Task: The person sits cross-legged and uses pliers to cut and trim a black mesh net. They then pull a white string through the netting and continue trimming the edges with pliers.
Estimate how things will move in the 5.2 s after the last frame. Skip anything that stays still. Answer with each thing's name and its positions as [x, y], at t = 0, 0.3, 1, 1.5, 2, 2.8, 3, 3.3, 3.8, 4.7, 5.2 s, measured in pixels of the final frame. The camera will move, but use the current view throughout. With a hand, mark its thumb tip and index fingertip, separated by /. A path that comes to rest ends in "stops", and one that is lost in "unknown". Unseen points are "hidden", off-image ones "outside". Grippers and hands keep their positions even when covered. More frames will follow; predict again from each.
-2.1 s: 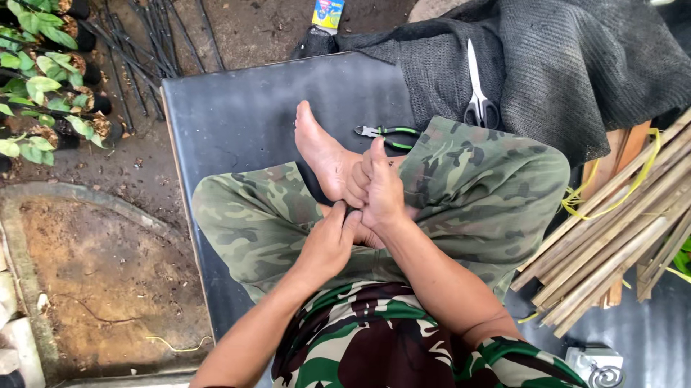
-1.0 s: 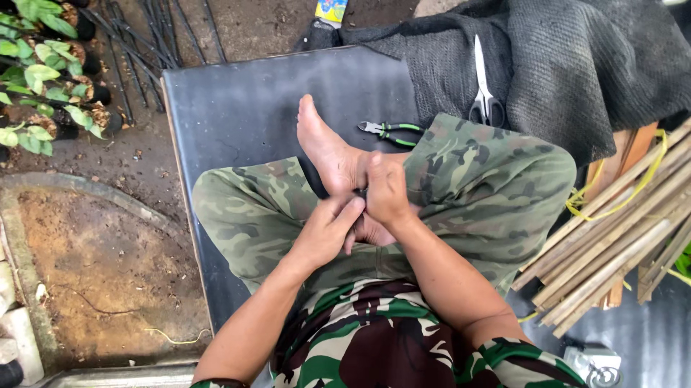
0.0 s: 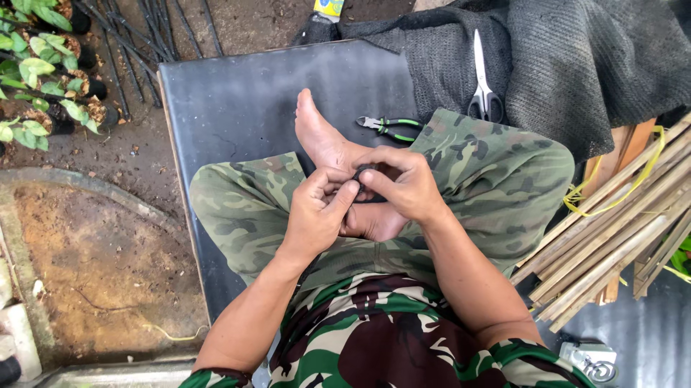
rolled black mesh strip: [361, 175] [352, 186] [360, 202] [360, 193] [320, 142] [288, 108] [279, 101] [258, 104] [268, 141] [395, 175] [457, 211]
left hand: [352, 186]/[354, 183] [357, 194]/[358, 188] [379, 174]/[374, 174] [383, 165]/[373, 170] [337, 114]/[331, 121] [311, 81]/[312, 89] [297, 77]/[301, 80] [273, 82]/[269, 100] [274, 115]/[273, 117] [391, 177]/[395, 173] [625, 297]/[602, 277]
right hand: [366, 175]/[360, 169] [368, 190]/[364, 178] [551, 254]/[530, 262] [517, 298]/[516, 301] [634, 374]/[631, 376] unknown

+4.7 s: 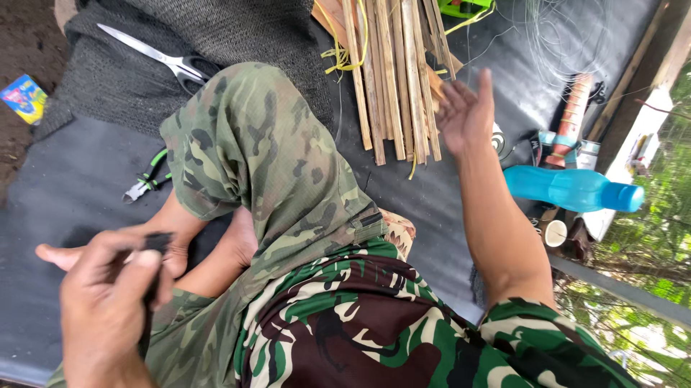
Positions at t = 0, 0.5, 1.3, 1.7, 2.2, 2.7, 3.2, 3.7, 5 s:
rolled black mesh strip: [154, 246] [132, 274] hidden hidden outside outside outside [11, 361] [98, 365]
thin white wire: [507, 32] [344, 38] [207, 91] [149, 117] [125, 74] [61, 159] [8, 221] outside outside
left hand: [150, 252]/[153, 244] [378, 138]/[357, 138] [43, 125]/[34, 128] outside outside outside outside [39, 344]/[22, 337] [35, 306]/[48, 308]
right hand: [482, 71]/[455, 77] [382, 63]/[372, 68] [399, 81]/[416, 81] [403, 57]/[424, 64] [366, 82]/[370, 29] [123, 143]/[132, 137] [238, 42]/[266, 30] [177, 174]/[115, 179] [181, 311]/[167, 313]

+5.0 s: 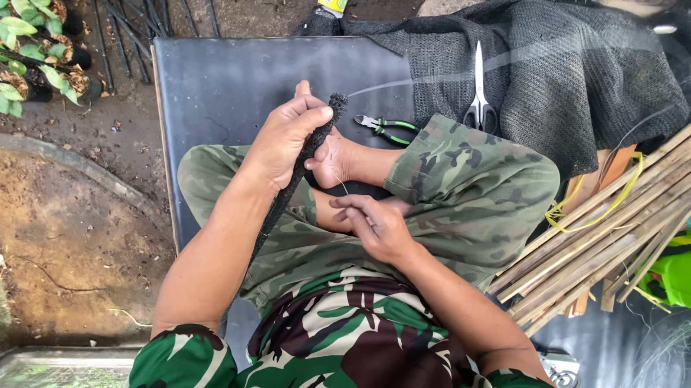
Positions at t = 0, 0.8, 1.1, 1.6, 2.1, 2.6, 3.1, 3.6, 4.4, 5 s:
rolled black mesh strip: [292, 178] [244, 231] [252, 233] [325, 190] [344, 173] [349, 196] [357, 182] [348, 194] [349, 174] [347, 161]
thin white wire: [389, 84] [344, 66] [341, 63] [439, 82] [425, 78] [411, 74] [399, 70] [434, 78] [465, 108] [477, 110]
left hand: [327, 110]/[326, 119] [357, 175]/[348, 164] [360, 178]/[358, 159] [356, 192]/[350, 184] [338, 180]/[332, 174] [355, 198]/[351, 190] [351, 188]/[356, 175] [335, 195]/[343, 190] [340, 182]/[341, 170] [339, 171]/[338, 164]
right hand: [346, 210]/[339, 199] [384, 161]/[385, 155] [368, 182]/[370, 173] [388, 164]/[396, 157] [646, 115]/[644, 103] [411, 191]/[416, 183] [355, 183]/[363, 178] [350, 213]/[347, 212] [351, 180]/[349, 167] [352, 170]/[350, 159]

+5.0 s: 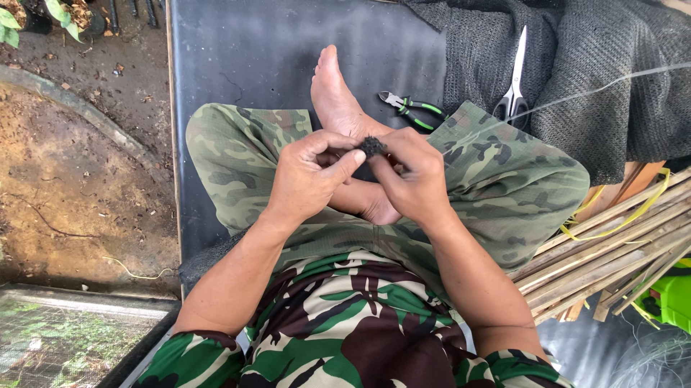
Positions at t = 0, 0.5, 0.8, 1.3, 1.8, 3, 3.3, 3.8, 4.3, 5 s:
rolled black mesh strip: [370, 148] [371, 144] [262, 216] [371, 131] [367, 134] [367, 138] [359, 135] [332, 120] [333, 114] [327, 103]
green and black pliers: [409, 107] [409, 107] [409, 107] [409, 107] [409, 107] [409, 107] [409, 107] [409, 107] [397, 105] [412, 171]
thin white wire: [529, 110] [501, 68] [519, 70] [493, 60] [477, 54] [487, 66] [496, 63] [479, 54] [480, 42] [447, 35]
left hand: [360, 157]/[359, 149] [361, 153]/[359, 145] [363, 155]/[361, 139] [361, 142]/[360, 136] [359, 141]/[364, 145] [361, 146]/[364, 151] [354, 142]/[354, 148] [332, 124]/[335, 129] [331, 123]/[333, 127] [325, 114]/[323, 111]
right hand: [374, 157]/[374, 146] [373, 153]/[370, 143] [364, 146]/[374, 127] [373, 143]/[379, 143] [368, 149]/[373, 149] [382, 156]/[374, 155] [377, 155]/[377, 149] [369, 147]/[381, 137] [398, 127]/[421, 95] [418, 175]/[410, 152]

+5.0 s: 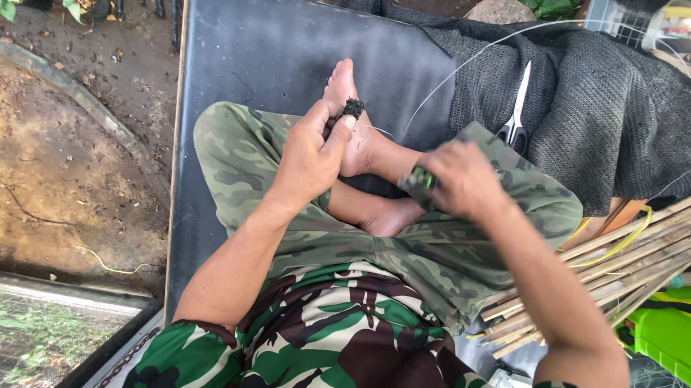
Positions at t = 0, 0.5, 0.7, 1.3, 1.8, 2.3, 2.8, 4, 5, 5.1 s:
rolled black mesh strip: [351, 110] [358, 122] [361, 124] [366, 124] [370, 128] [373, 133] [357, 122] [324, 212] [369, 126] [367, 128]
green and black pliers: [419, 183] [375, 182] [373, 177] [370, 172] [373, 173] [372, 175] [372, 172] [387, 160] [375, 171] [372, 175]
thin white wire: [475, 57] [448, 72] [459, 65] [437, 83] [438, 85] [439, 90] hidden [505, 211] stops
left hand: [349, 120]/[346, 117] [361, 128]/[354, 126] [365, 129]/[358, 127] [366, 133]/[362, 134] [371, 136]/[365, 134] [372, 134]/[367, 132] [355, 131]/[355, 139] [371, 137]/[376, 145] [370, 137]/[368, 138] [365, 139]/[359, 140]
right hand: [427, 187]/[421, 165] [371, 193]/[362, 190] [369, 189]/[363, 186] [367, 181]/[363, 177] [361, 186]/[357, 176] [360, 181]/[354, 190] [363, 181]/[363, 171] [373, 160]/[390, 148] [361, 175]/[365, 175] [359, 181]/[357, 191]

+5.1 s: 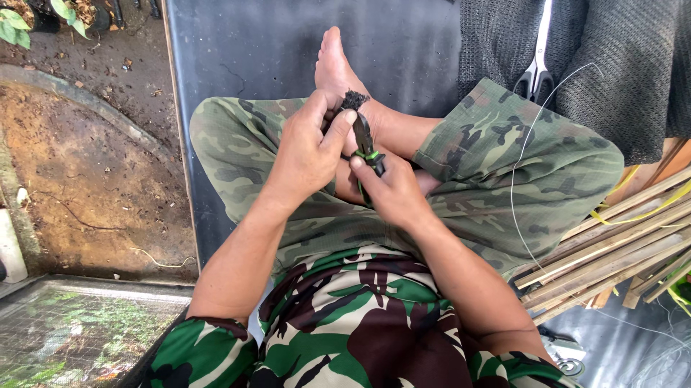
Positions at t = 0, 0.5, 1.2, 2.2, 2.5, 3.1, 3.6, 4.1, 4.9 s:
rolled black mesh strip: [350, 102] [233, 197] [225, 218] [308, 223] [309, 224] [312, 224] [304, 222] [240, 153] [286, 111]
green and black pliers: [368, 152] [376, 183] [387, 201] [386, 155] [385, 156] [386, 156] [378, 165] [376, 194] [347, 212]
left hand: [349, 114]/[345, 116] [349, 147]/[342, 143] [348, 156]/[345, 155] [348, 131]/[361, 139] [349, 132]/[363, 138] [350, 133]/[362, 137] [345, 128]/[352, 134] [332, 161]/[337, 142] [307, 202]/[291, 174]
right hand: [353, 161]/[355, 171] [363, 205]/[368, 202] [382, 216]/[359, 190] [394, 163]/[392, 128] [393, 159]/[392, 128] [397, 157]/[393, 125] [364, 172]/[372, 151] [362, 200]/[358, 194] [340, 227]/[339, 202]

